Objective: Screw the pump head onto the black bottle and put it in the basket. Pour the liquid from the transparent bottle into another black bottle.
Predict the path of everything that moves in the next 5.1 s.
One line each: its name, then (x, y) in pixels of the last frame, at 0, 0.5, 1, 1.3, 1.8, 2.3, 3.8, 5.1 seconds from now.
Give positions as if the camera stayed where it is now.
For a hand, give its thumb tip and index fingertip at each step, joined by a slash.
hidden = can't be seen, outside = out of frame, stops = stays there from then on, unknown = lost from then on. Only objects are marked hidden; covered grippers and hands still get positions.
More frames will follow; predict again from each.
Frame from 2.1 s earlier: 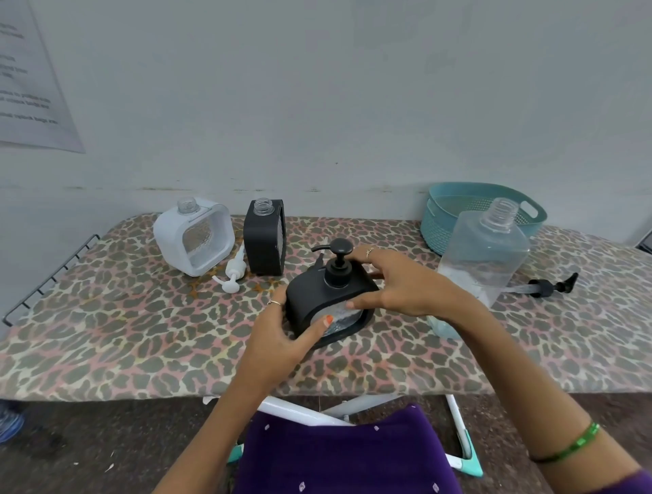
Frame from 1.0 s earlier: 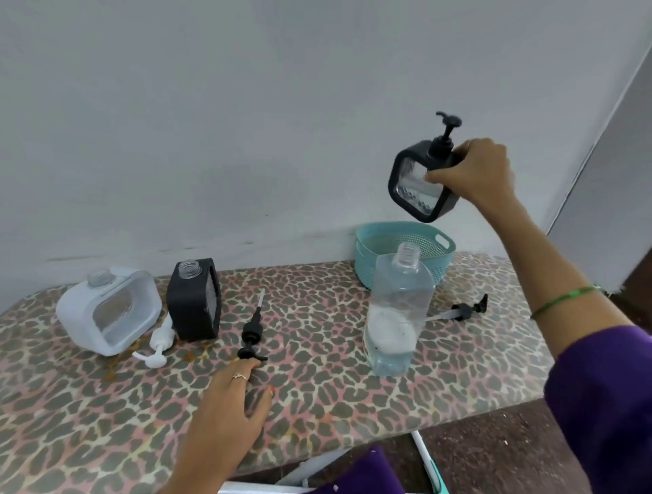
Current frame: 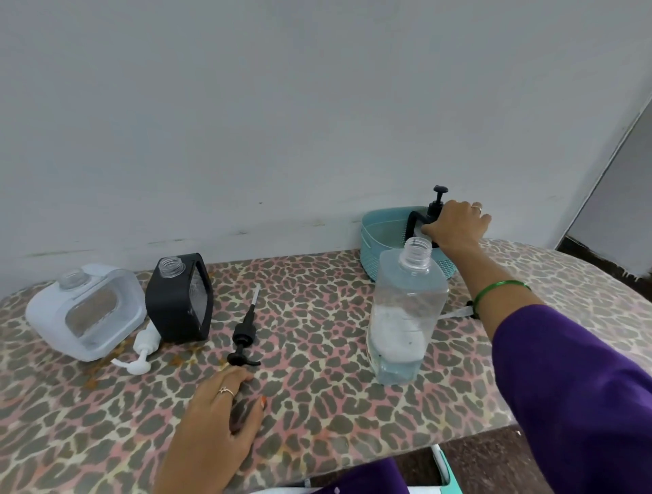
black square dispenser bottle with pump: (424, 226) (427, 229) (422, 248) stops
black square dispenser bottle: (180, 299) (180, 299) (180, 299) (180, 299) (180, 299) (182, 291) (264, 379) (264, 379)
large transparent bottle: (406, 314) (406, 314) (405, 317) (389, 308) (350, 316) (354, 317) (347, 294) (340, 298)
left hand: (258, 429)/(253, 390) (261, 412)/(252, 379) (261, 401)/(254, 373) (262, 399)/(255, 372) (216, 366)/(198, 340) (197, 296)/(164, 282) (271, 404)/(232, 368) (268, 405)/(232, 365)
right hand: (432, 229)/(450, 219) (429, 221)/(465, 217) (384, 332)/(410, 289) (355, 328)/(387, 281) (314, 345)/(346, 296) (315, 349)/(349, 298) (354, 344)/(353, 263) (357, 332)/(335, 257)

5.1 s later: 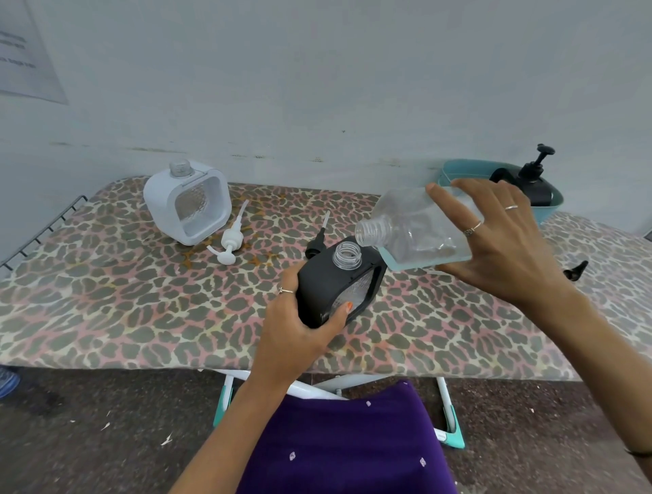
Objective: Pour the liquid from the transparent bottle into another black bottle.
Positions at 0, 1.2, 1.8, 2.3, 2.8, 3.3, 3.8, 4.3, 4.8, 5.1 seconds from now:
large transparent bottle: (423, 228) (426, 225) (424, 223) (428, 222) (426, 221) (426, 220) (429, 220) (431, 218) stops
right hand: (433, 263)/(436, 182) (436, 254)/(433, 177) (431, 248)/(432, 176) (435, 248)/(435, 173) (434, 246)/(432, 172) (435, 249)/(433, 172) (437, 250)/(435, 172) (440, 244)/(438, 169) stops

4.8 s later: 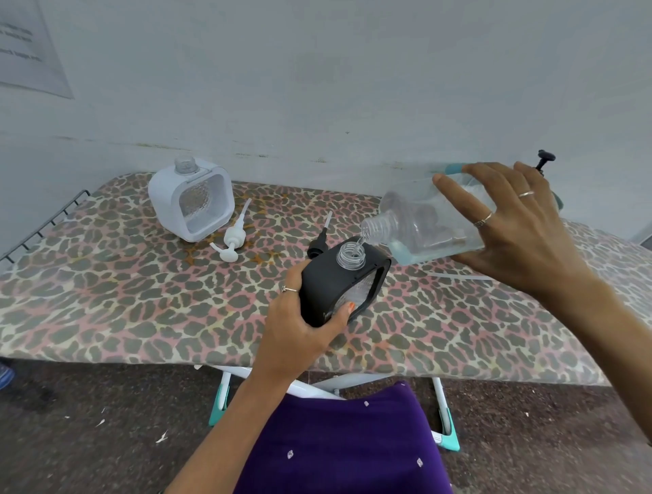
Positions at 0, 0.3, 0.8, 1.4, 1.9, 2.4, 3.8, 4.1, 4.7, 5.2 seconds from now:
large transparent bottle: (435, 219) (437, 217) (437, 216) (436, 216) (437, 214) (438, 213) (442, 209) stops
right hand: (443, 242)/(445, 171) (443, 243)/(446, 171) (442, 242)/(447, 168) (440, 241)/(445, 167) (442, 241)/(446, 167) (442, 238)/(446, 164) (446, 234)/(451, 159) stops

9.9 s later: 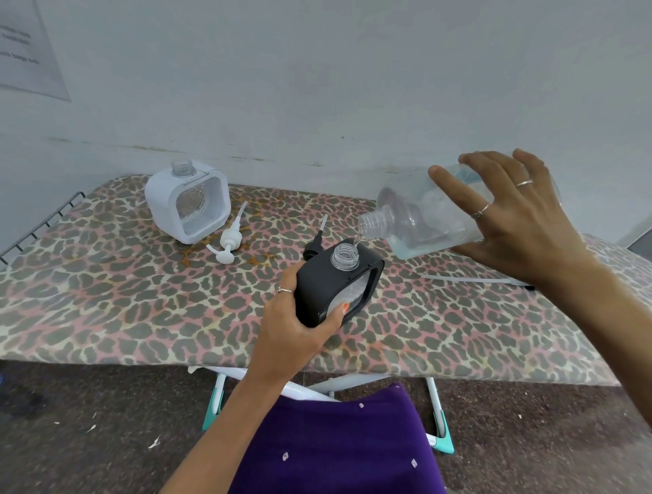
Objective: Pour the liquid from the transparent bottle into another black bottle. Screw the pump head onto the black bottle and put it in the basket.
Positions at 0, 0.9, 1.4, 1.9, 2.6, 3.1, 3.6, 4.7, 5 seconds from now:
black square dispenser bottle: (339, 285) (339, 285) (339, 284) (339, 284) (337, 284) (298, 289) (298, 288) (297, 296) (295, 297)
large transparent bottle: (434, 211) (427, 218) (407, 221) (437, 213) (431, 220) stops
black pump head with short tube: (313, 247) (313, 247) (313, 247) (313, 247) (313, 247) (313, 247) (337, 191) (303, 234) (300, 248)
left hand: (344, 306)/(319, 262) (344, 305)/(317, 265) (346, 304)/(319, 263) (348, 304)/(322, 261) (347, 306)/(319, 265) (308, 317)/(282, 271) (307, 315)/(283, 269) stops
right hand: (441, 231)/(442, 162) (435, 240)/(436, 170) (413, 259)/(425, 181) (404, 225)/(445, 186) (411, 229)/(449, 205) (346, 258)/(321, 232) (329, 207)/(328, 182) (297, 242)/(293, 204) (306, 250)/(289, 235)

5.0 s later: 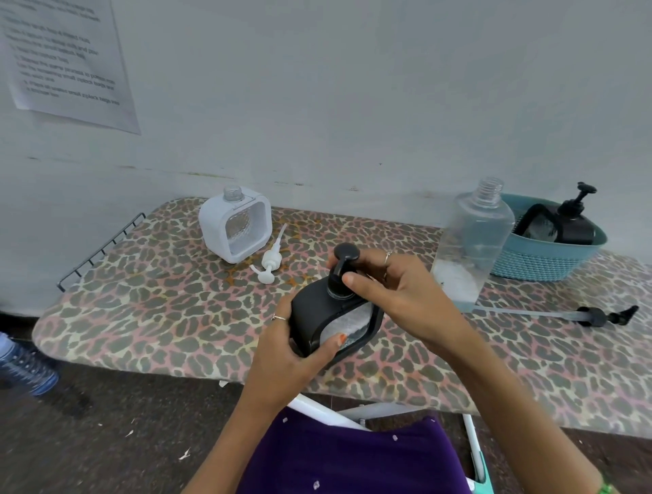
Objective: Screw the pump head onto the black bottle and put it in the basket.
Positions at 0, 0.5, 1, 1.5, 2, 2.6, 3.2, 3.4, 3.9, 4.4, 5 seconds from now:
black square dispenser bottle: (335, 322) (336, 324) (335, 325) (336, 327) (337, 323) (338, 325) (334, 321) (344, 323) (347, 328) (409, 335) (619, 224)
black pump head with short tube: (342, 274) (348, 274) (347, 287) (348, 286) (348, 284) (347, 284) (358, 281) (358, 285) (364, 286) (451, 327) outside
left hand: (345, 337)/(326, 295) (345, 339)/(326, 299) (342, 337)/(323, 296) (345, 340)/(324, 295) (340, 336)/(323, 296) (344, 337)/(322, 294) (352, 336)/(327, 302) (353, 338)/(325, 297) (356, 338)/(330, 299) (386, 351)/(371, 302) (405, 375)/(379, 324)
right hand: (347, 276)/(332, 261) (327, 279)/(339, 261) (335, 281)/(331, 258) (338, 288)/(329, 253) (346, 292)/(327, 267) (338, 292)/(329, 263) (337, 279)/(352, 255) (340, 291)/(337, 266) (344, 288)/(343, 261) (410, 346)/(444, 318) (615, 210)/outside

